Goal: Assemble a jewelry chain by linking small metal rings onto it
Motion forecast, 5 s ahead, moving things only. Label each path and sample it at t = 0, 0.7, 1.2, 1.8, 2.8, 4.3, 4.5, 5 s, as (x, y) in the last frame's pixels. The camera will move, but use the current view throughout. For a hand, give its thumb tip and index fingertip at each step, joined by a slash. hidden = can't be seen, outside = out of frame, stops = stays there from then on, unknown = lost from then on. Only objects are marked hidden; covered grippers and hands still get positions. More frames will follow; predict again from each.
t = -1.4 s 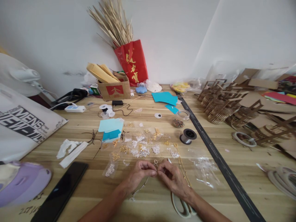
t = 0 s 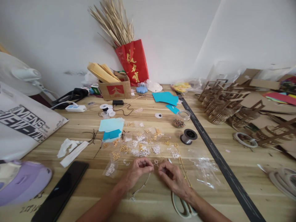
thin beaded jewelry chain with ring clasp: (146, 181) (147, 181) (147, 181) (147, 181) (153, 170) stops

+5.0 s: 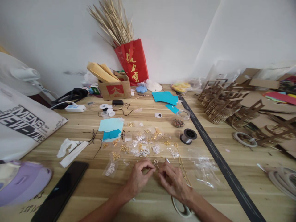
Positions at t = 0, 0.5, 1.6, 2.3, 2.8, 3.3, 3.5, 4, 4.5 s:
thin beaded jewelry chain with ring clasp: (152, 170) (147, 181) (146, 181) (146, 181) (145, 183) (155, 164) stops
right hand: (160, 174)/(160, 177) (160, 174)/(159, 177) (159, 174)/(158, 176) (159, 174)/(158, 176) (158, 174)/(156, 172) stops

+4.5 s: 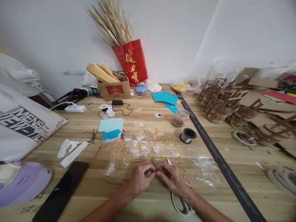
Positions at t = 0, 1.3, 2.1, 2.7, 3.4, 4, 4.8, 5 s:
thin beaded jewelry chain with ring clasp: (155, 163) (155, 163) (156, 163) (155, 167) (156, 169) (147, 182) (152, 167) (152, 168)
left hand: (154, 172)/(155, 175) (154, 171)/(155, 175) (155, 170)/(156, 174) (155, 174)/(158, 177) (160, 174)/(163, 169) (162, 174)/(160, 175) (159, 173)/(158, 175) (159, 175)/(158, 175)
right hand: (157, 171)/(156, 174) (156, 171)/(156, 172) (158, 169)/(156, 170) (166, 161)/(166, 167) (168, 164)/(166, 168) (163, 166)/(161, 169) (159, 171)/(155, 164) (154, 181)/(151, 172)

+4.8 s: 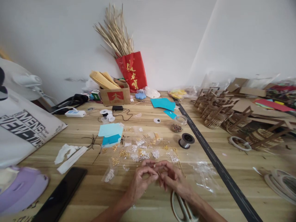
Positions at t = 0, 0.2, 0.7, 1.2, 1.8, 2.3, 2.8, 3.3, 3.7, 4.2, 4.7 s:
thin beaded jewelry chain with ring clasp: (153, 171) (152, 172) (153, 172) (153, 171) (153, 169) (153, 169) (153, 169) (148, 183) (151, 178) (148, 180) (143, 186)
left hand: (159, 177)/(158, 179) (159, 179)/(159, 180) (158, 176)/(158, 178) (158, 176)/(157, 179) (158, 176)/(157, 180) (159, 177)/(157, 181) (158, 177)/(156, 180) (152, 171)/(152, 173) (150, 180)/(150, 182) (145, 178)/(146, 184) (137, 177)/(136, 182)
right hand: (159, 175)/(155, 168) (155, 185)/(152, 176) (157, 178)/(157, 181) (157, 178)/(159, 181) (157, 178)/(161, 182) (157, 178)/(160, 182) (157, 179)/(161, 182) (166, 166)/(168, 170) (172, 162)/(174, 167) (173, 165)/(175, 169) (170, 165)/(173, 170)

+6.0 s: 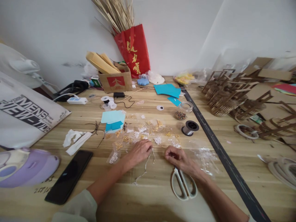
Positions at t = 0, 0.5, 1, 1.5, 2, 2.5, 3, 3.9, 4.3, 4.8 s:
left hand: (150, 148)/(150, 152) (150, 147)/(151, 149) (148, 145)/(149, 148) (147, 145)/(147, 148) (146, 145)/(147, 148) (146, 144)/(147, 148) (145, 145)/(152, 144) (155, 152)/(154, 156) stops
right hand: (165, 157)/(167, 160) (161, 158)/(159, 162) (157, 161)/(156, 164) (162, 158)/(163, 162) (165, 157)/(167, 160) (164, 158)/(166, 161) (165, 156)/(166, 159) (165, 155)/(167, 158) (167, 152)/(169, 156) (178, 146)/(177, 149)

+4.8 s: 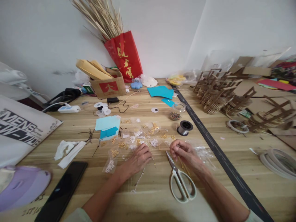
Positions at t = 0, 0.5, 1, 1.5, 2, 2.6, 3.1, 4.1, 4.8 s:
left hand: (152, 158)/(151, 161) (152, 158)/(151, 161) (153, 156)/(151, 161) (151, 157)/(150, 161) (152, 159)/(151, 162) (154, 155)/(156, 153) (154, 155)/(155, 158) (154, 156)/(155, 158) (153, 155)/(157, 153)
right hand: (173, 148)/(173, 151) (172, 146)/(172, 149) (158, 155)/(154, 157) (156, 154)/(156, 158) (158, 146)/(161, 150) (159, 147)/(161, 150) (160, 153)/(154, 146) (160, 149)/(161, 153) (158, 150)/(160, 154)

